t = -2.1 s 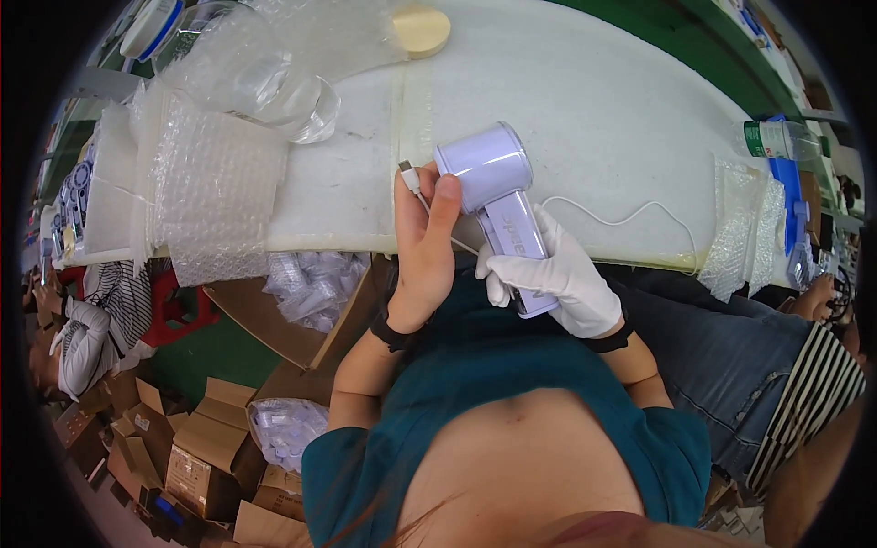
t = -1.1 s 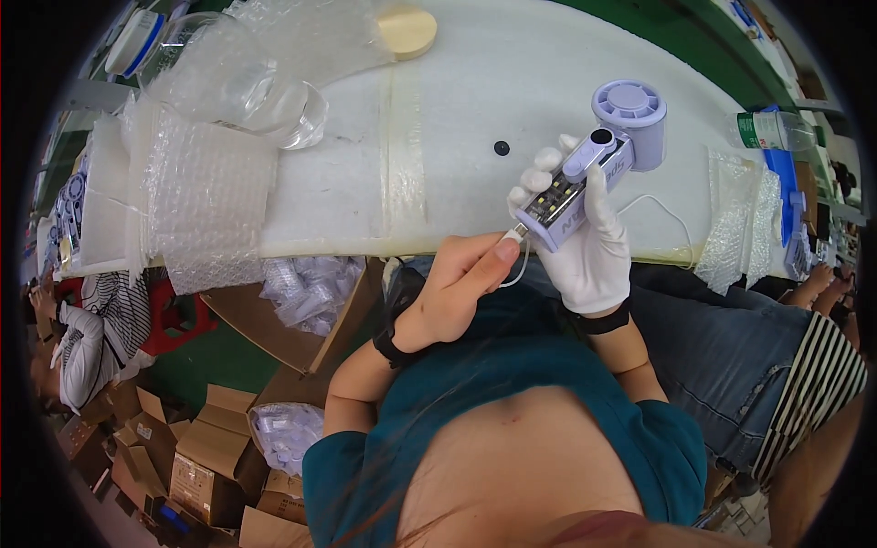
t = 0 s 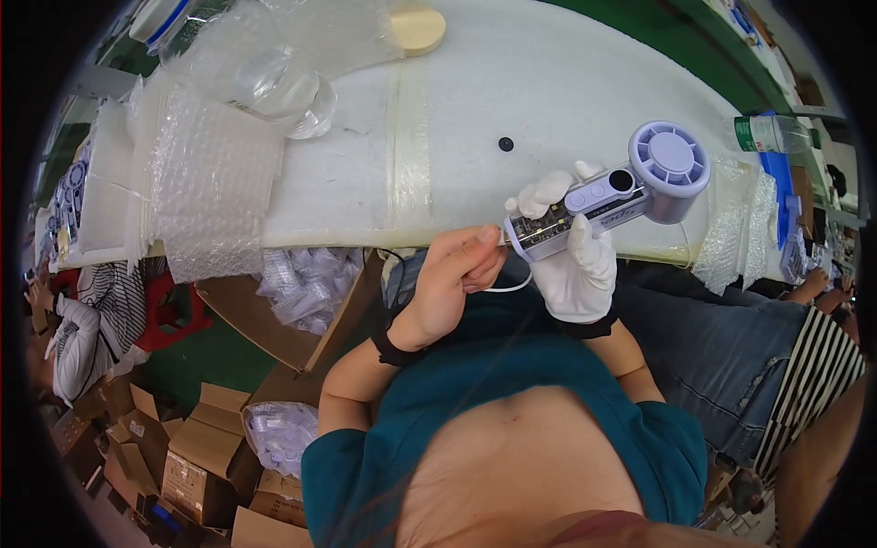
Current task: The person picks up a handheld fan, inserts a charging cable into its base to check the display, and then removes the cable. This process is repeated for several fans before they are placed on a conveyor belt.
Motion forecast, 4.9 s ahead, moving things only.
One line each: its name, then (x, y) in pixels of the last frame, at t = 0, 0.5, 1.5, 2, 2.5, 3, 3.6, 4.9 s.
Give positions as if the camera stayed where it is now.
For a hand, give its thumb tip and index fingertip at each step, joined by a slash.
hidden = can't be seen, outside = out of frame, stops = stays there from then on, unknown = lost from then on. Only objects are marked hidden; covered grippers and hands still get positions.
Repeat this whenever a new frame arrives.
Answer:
lavender handheld fan: (610, 196) (621, 217) (641, 199) (606, 151) (619, 166) (722, 162) (590, 169) (573, 156)
white charging cable: (515, 288) (516, 292) (529, 282) (539, 298) (537, 289) (532, 265) (530, 274) (528, 276)
left hand: (486, 223)/(465, 274) (486, 222)/(471, 275) (518, 215)/(496, 267) (502, 216)/(521, 257) (513, 236)/(531, 266) (441, 222)/(465, 246) (531, 209)/(504, 207) (552, 245)/(513, 194)
right hand: (582, 227)/(577, 159) (579, 236)/(592, 168) (590, 224)/(607, 159) (554, 181)/(554, 143) (613, 178)/(578, 148) (698, 159)/(677, 146) (584, 181)/(558, 163) (560, 179)/(543, 143)

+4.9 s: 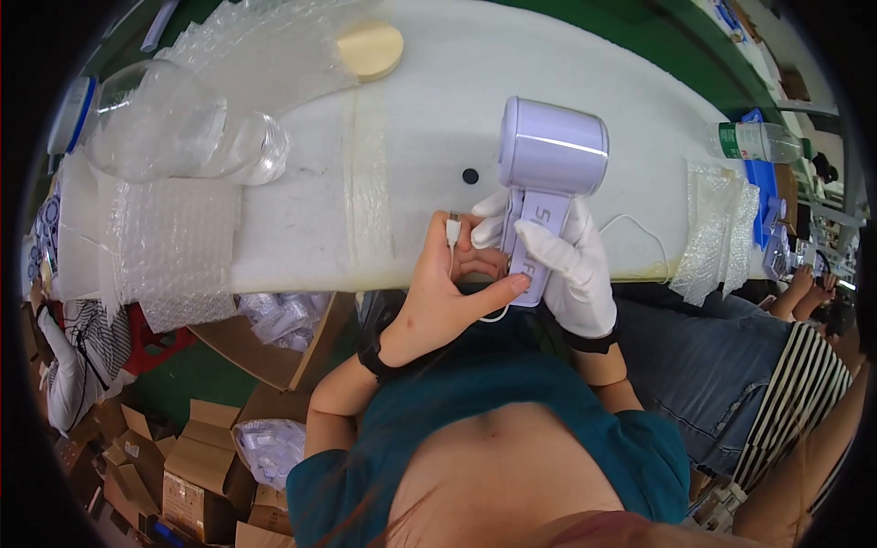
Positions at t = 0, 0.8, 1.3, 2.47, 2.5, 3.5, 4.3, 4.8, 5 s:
lavender handheld fan: (545, 195) (508, 203) (531, 191) outside outside stops
white charging cable: (499, 316) (521, 329) (488, 328) (471, 293) (470, 296) (551, 316) (523, 223) (507, 248) (501, 249)
lavender handheld fan: hidden hidden hidden hidden hidden (743, 191) (743, 191) (623, 114) (607, 78)
left hand: (523, 284)/(482, 229) (469, 272)/(456, 267) (474, 259)/(460, 267) (440, 254)/(440, 274) (439, 254)/(439, 274) (630, 181)/(620, 224) (488, 39)/(510, 72) (552, 105)/(527, 125) (581, 146)/(532, 116)
right hand: (530, 223)/(513, 177) (531, 241)/(498, 185) (526, 210)/(502, 182) outside outside (459, 134)/(427, 137) (598, 115)/(610, 74) (591, 90)/(609, 75) (615, 61)/(598, 50)

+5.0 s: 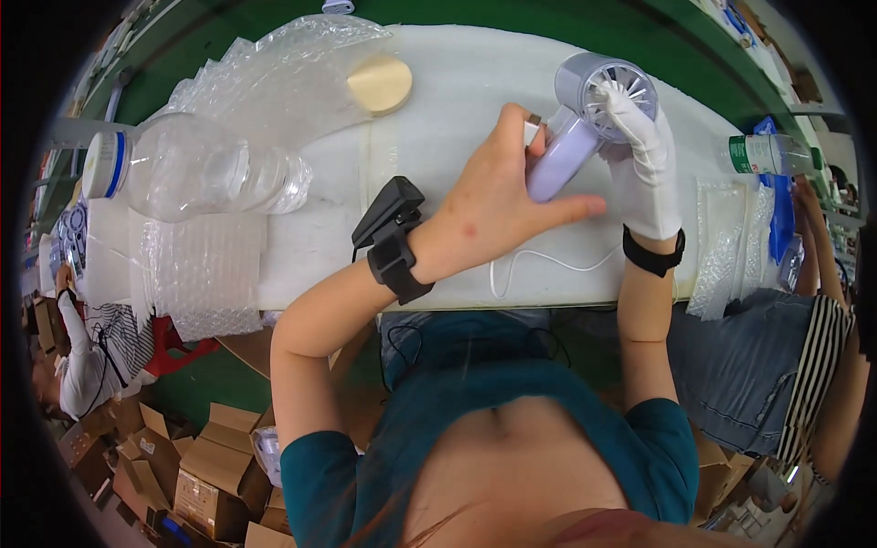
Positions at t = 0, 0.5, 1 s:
white charging cable: (507, 278) (511, 315) (511, 311)
lavender handheld fan: (582, 130) (587, 159) (581, 147)
left hand: (582, 177)/(535, 148) (571, 160)/(587, 158) (518, 114)/(580, 162)
right hand: (613, 89)/(600, 76) (655, 99)/(585, 70) (559, 115)/(551, 91)

